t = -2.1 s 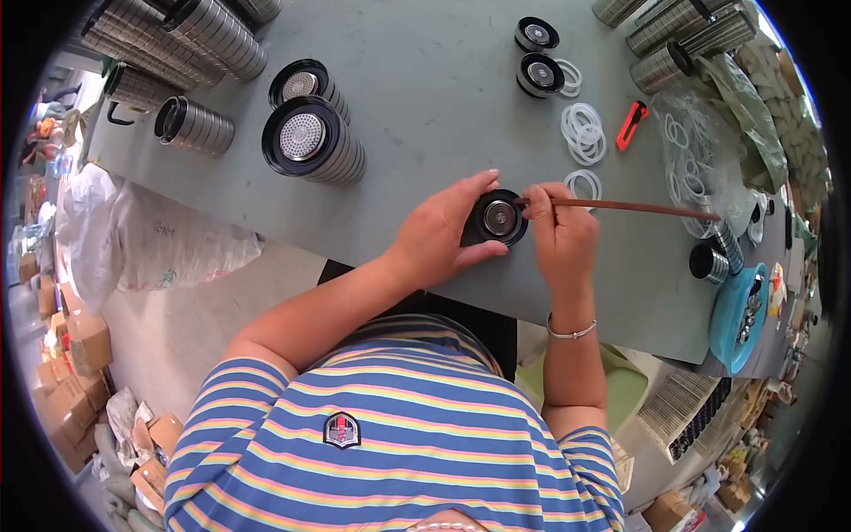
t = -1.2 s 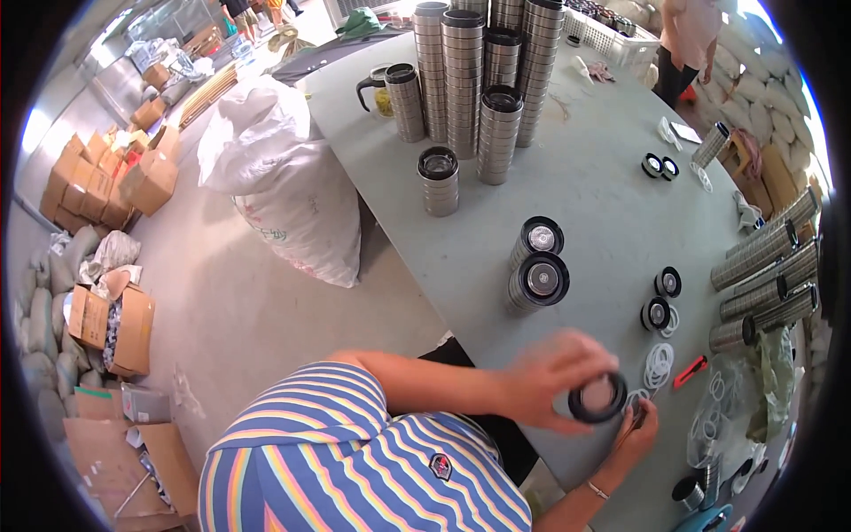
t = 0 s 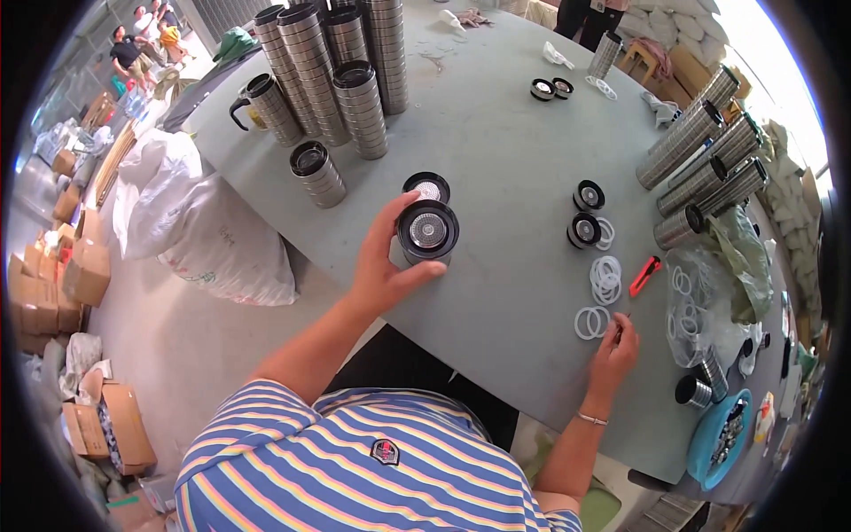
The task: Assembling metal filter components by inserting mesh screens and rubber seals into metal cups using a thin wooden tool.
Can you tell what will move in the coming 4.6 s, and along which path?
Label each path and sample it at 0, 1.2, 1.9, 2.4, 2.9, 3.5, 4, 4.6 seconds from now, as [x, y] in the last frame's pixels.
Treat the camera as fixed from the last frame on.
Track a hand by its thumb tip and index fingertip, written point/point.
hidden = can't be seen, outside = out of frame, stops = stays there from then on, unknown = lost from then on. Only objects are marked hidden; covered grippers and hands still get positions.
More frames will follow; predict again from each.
thin wooden stick: [617, 339] [573, 321] stops
black-rimmed metal filter cup: [428, 230] [370, 204] [437, 255] [436, 235] [446, 245] [418, 230] [415, 233] [421, 213]
stack of metal filter cups: [423, 253] [358, 215] [384, 281] [433, 249] [434, 250] [406, 224] [405, 221] [410, 216]
black-rimmed metal filter cup: hidden hidden hidden [511, 63] [511, 63] [511, 63] [496, 85] [523, 141]
black-rimmed metal filter cup: hidden hidden hidden [465, 118] [465, 118] [530, 140] [524, 167] [509, 152]
left hand: [438, 262]/[418, 195] [378, 242]/[357, 190] [423, 302]/[415, 230] [441, 266]/[433, 220] [449, 277]/[440, 227] [419, 254]/[413, 201] [418, 248]/[411, 201] [428, 241]/[415, 193]
right hand: [614, 325]/[617, 316] outside/[594, 520] [388, 306]/[400, 234] [424, 260]/[430, 205] [445, 253]/[459, 206] [507, 124]/[509, 132] [497, 95]/[498, 89] [514, 150]/[527, 144]

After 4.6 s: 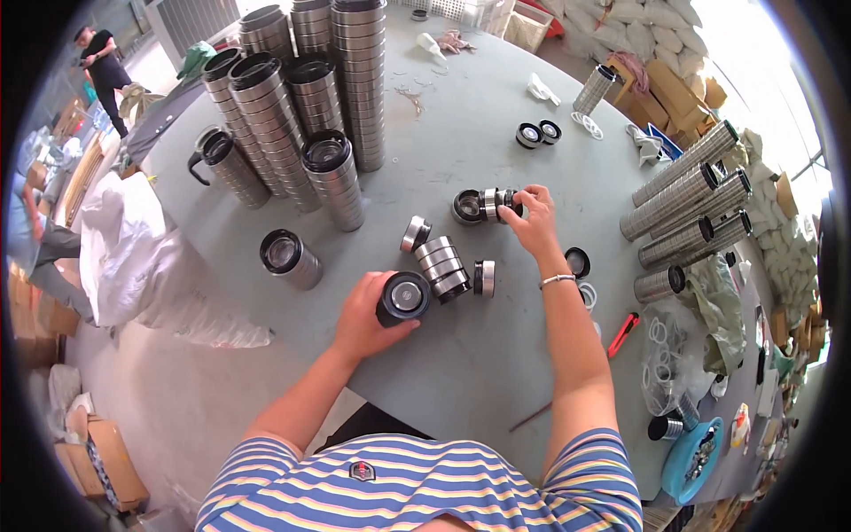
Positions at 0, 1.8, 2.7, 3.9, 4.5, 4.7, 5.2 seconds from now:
black-rimmed metal filter cup: [406, 295] [438, 354] [263, 208] hidden hidden hidden hidden
stack of metal filter cups: [396, 303] [428, 369] [277, 225] [235, 163] stops
stack of metal filter cups: [443, 267] [443, 267] [443, 267] [443, 267] [434, 331] [433, 355] [421, 351]
black-rimmed metal filter cup: [511, 203] [469, 368] [497, 384] [501, 370] [522, 375] stops
black-rimmed metal filter cup: [484, 278] [484, 278] [484, 278] [484, 278] [484, 278] [484, 278] [479, 177]
left hand: [414, 323]/[399, 276] [451, 384]/[439, 328] [300, 247]/[245, 200] [437, 248]/[401, 204] [402, 306]/[414, 289] [394, 320]/[400, 312] [467, 198]/[459, 164]
right hand: [500, 210]/[512, 202] [454, 375]/[460, 347] [501, 348]/[490, 352] [476, 363]/[502, 329] [436, 359]/[458, 317] [436, 380]/[466, 335] [419, 378]/[446, 324]

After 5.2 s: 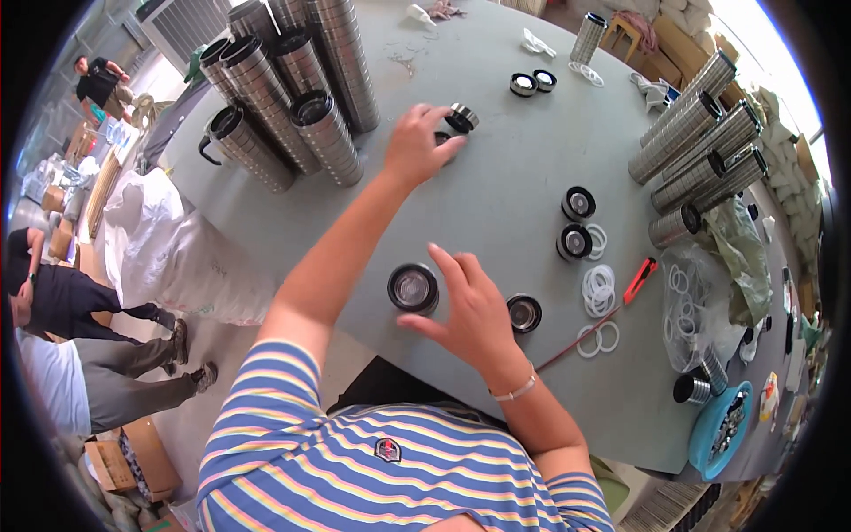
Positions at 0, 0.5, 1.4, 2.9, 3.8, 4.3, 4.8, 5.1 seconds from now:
stack of metal filter cups: [414, 289] [414, 289] [414, 289] [411, 293] [295, 171] stops
black-rimmed metal filter cup: [523, 314] [519, 310] [518, 308] [406, 278] hidden hidden hidden hidden
black-rimmed metal filter cup: [443, 142] [443, 142] [368, 228] hidden hidden hidden hidden hidden
black-rimmed metal filter cup: [461, 118] [442, 124] [388, 233] hidden hidden hidden hidden hidden
black-rimmed metal filter cup: [523, 84] [523, 84] [523, 84] [523, 84] [523, 84] [523, 84] [523, 84] [520, 119]
left hand: [457, 143]/[446, 112] [452, 129]/[440, 113] [323, 215]/[410, 193] [431, 308]/[417, 271] [329, 203]/[295, 186] [306, 204]/[274, 194] [523, 113]/[509, 78] [544, 99]/[536, 69]
right hand: [413, 317]/[437, 259] [502, 333]/[524, 289] [505, 319]/[529, 279] [408, 302]/[415, 234] [359, 186]/[368, 158] [379, 213]/[381, 197] [614, 331]/[614, 328] [609, 337]/[610, 332]

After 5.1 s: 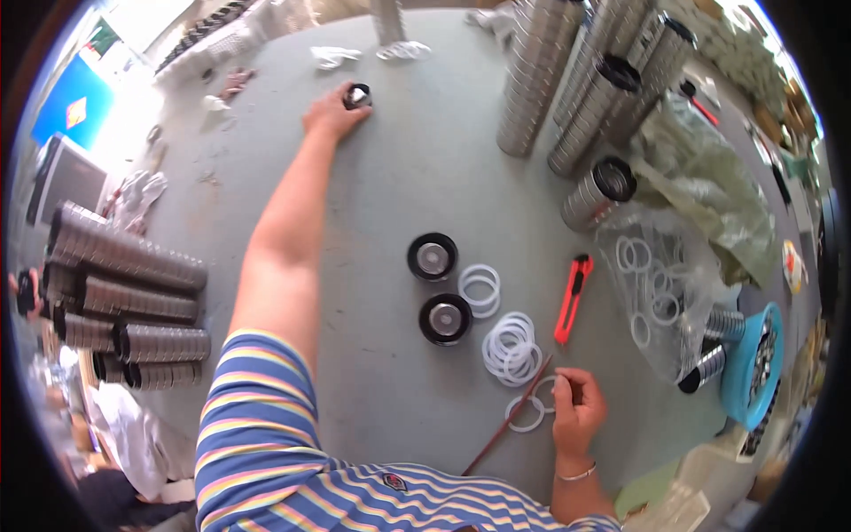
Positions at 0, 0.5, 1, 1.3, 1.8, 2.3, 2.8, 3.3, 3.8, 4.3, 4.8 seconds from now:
thin wooden stick: [509, 418] [503, 442] [597, 411] [617, 380] [594, 431] stops
black-rimmed metal filter cup: [445, 319] [445, 319] [445, 319] [445, 319] [445, 319] [445, 319] [498, 447] [505, 449] [500, 470] stops
black-rimmed metal filter cup: [320, 182] [347, 293] [388, 410] [364, 424] [397, 467] [390, 469] stops
black-rimmed metal filter cup: [356, 96] [447, 276] [423, 393] [413, 403] stops
white rubber seal ring: [524, 414] [524, 414] [524, 414] [524, 414] [539, 413] [544, 459] [503, 472] [507, 450] [501, 463] [496, 476] [496, 476]
white rubber seal ring: [545, 395] [545, 395] [545, 395] [545, 395] [545, 395] [545, 395] [545, 395] [545, 395] [485, 471] [451, 435] [449, 438]
left hand: [368, 116]/[347, 86] [432, 293]/[453, 241] [404, 399]/[395, 351] [391, 426]/[353, 387] [420, 463]/[392, 428] [479, 478]/[489, 471] [482, 485]/[482, 457] [492, 470]/[498, 436] [466, 474]/[471, 460] [426, 442]/[437, 440] [428, 420]/[429, 407]
right hand: [561, 378]/[560, 372] [477, 415]/[499, 396] [577, 418]/[586, 403] [618, 366]/[623, 354] [539, 421]/[549, 411] [562, 453]/[564, 446] [518, 479]/[519, 479] [545, 428]/[544, 422] [516, 451]/[512, 446] [488, 431]/[481, 432] [536, 376]/[537, 369]

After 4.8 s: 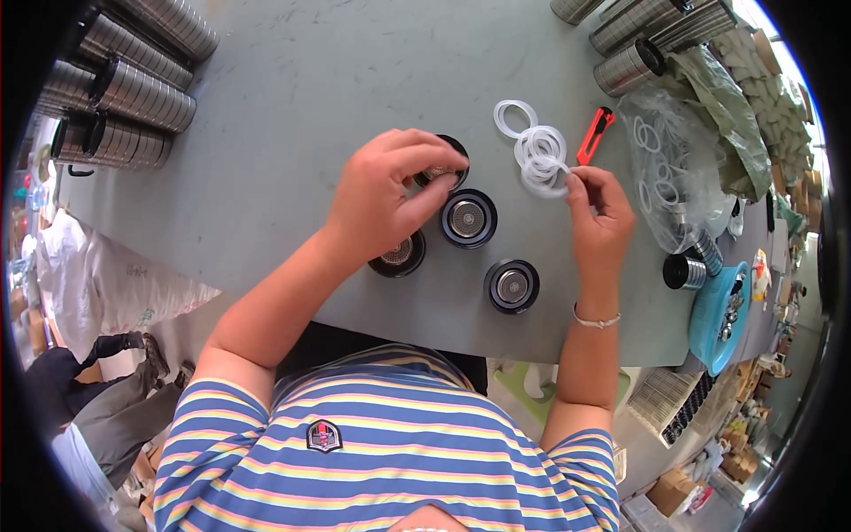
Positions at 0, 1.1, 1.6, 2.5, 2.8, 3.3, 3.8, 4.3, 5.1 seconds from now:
thin wooden stick: [617, 256] [617, 256] [617, 256] [591, 267] [472, 201] [514, 164] [576, 309] [564, 309] [546, 269]
black-rimmed metal filter cup: [398, 251] [398, 251] [422, 279] [433, 279] stops
white rubber seal ring: [545, 169] [440, 162] [440, 162] [440, 162] [440, 162] [440, 162] hidden hidden hidden
white rubber seal ring: hidden [547, 159] [423, 276] [434, 277] [432, 279] [436, 279] [436, 279] hidden hidden
left hand: [455, 184]/[461, 167] [383, 217]/[387, 192] [421, 309]/[421, 242] [432, 305]/[432, 258] [431, 307]/[432, 260] [434, 307]/[436, 261] [437, 309]/[436, 260] [440, 310]/[437, 260] [440, 312]/[434, 241]
right hand: [564, 181]/[566, 175] [566, 172]/[570, 166] [445, 264]/[449, 261] [595, 290]/[594, 289] [583, 266]/[585, 257] [533, 171]/[531, 159] [522, 289]/[516, 274] [470, 300]/[473, 292] [457, 257]/[455, 252]

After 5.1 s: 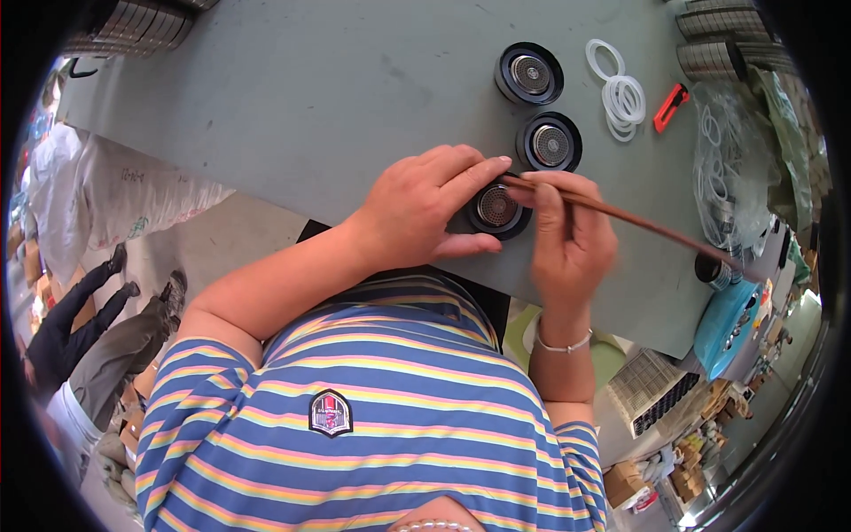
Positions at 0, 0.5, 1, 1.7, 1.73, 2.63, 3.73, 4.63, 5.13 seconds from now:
thin wooden stick: [636, 221] [697, 284] [684, 293] [669, 294] [669, 294] [697, 292] [674, 204] [678, 154] [681, 218]
black-rimmed metal filter cup: [577, 227] [577, 227] [578, 231] [580, 224] [580, 224] [480, 137] [413, 86] stops
black-rimmed metal filter cup: [549, 144] [549, 144] [549, 144] [549, 144] [549, 144] [549, 144] [546, 153] [542, 163] [543, 165]
black-rimmed metal filter cup: [499, 205] [421, 96] [421, 96] [421, 96] [421, 96] [421, 96] hidden hidden hidden
left hand: [494, 244]/[507, 161] [453, 164]/[450, 101] [548, 259]/[578, 228] [557, 261]/[595, 205] [556, 261]/[594, 201] [482, 194]/[479, 104] [531, 188]/[558, 131] [536, 202]/[555, 116] [535, 203]/[546, 145]
right hand: [538, 183]/[534, 177] [657, 245]/[648, 231] [628, 242]/[624, 239] [623, 258]/[615, 241] [628, 257]/[620, 240] [670, 272]/[656, 260] [577, 180]/[574, 177] [587, 136]/[582, 131] [593, 187]/[590, 185]

